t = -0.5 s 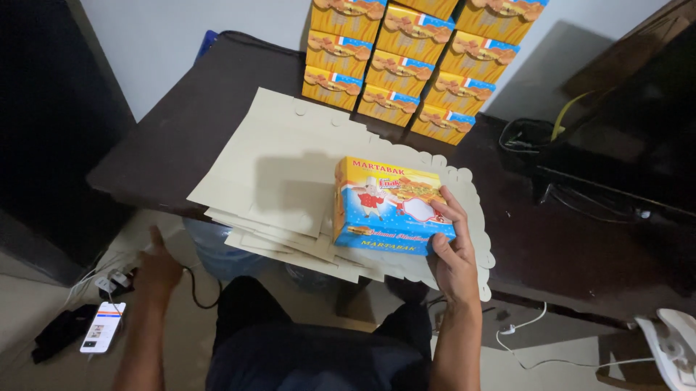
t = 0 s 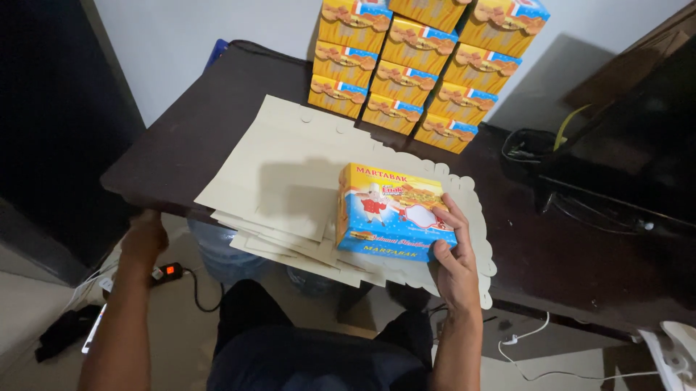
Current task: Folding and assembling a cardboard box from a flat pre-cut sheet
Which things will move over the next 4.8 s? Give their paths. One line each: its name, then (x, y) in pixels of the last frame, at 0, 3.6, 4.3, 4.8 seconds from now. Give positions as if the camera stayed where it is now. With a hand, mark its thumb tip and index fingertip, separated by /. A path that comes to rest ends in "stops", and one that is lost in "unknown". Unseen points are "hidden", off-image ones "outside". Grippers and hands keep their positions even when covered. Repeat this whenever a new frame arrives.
stack of flat pre-cut cardboard sheets: (331, 195) (331, 195) (331, 195) (345, 190)
left hand: (155, 237)/(155, 209) (361, 23)/outside (355, 239)/(351, 208) (340, 220)/(346, 221)
right hand: (440, 241)/(433, 214) (445, 230)/(424, 214) (404, 246)/(404, 224) (415, 233)/(409, 233)

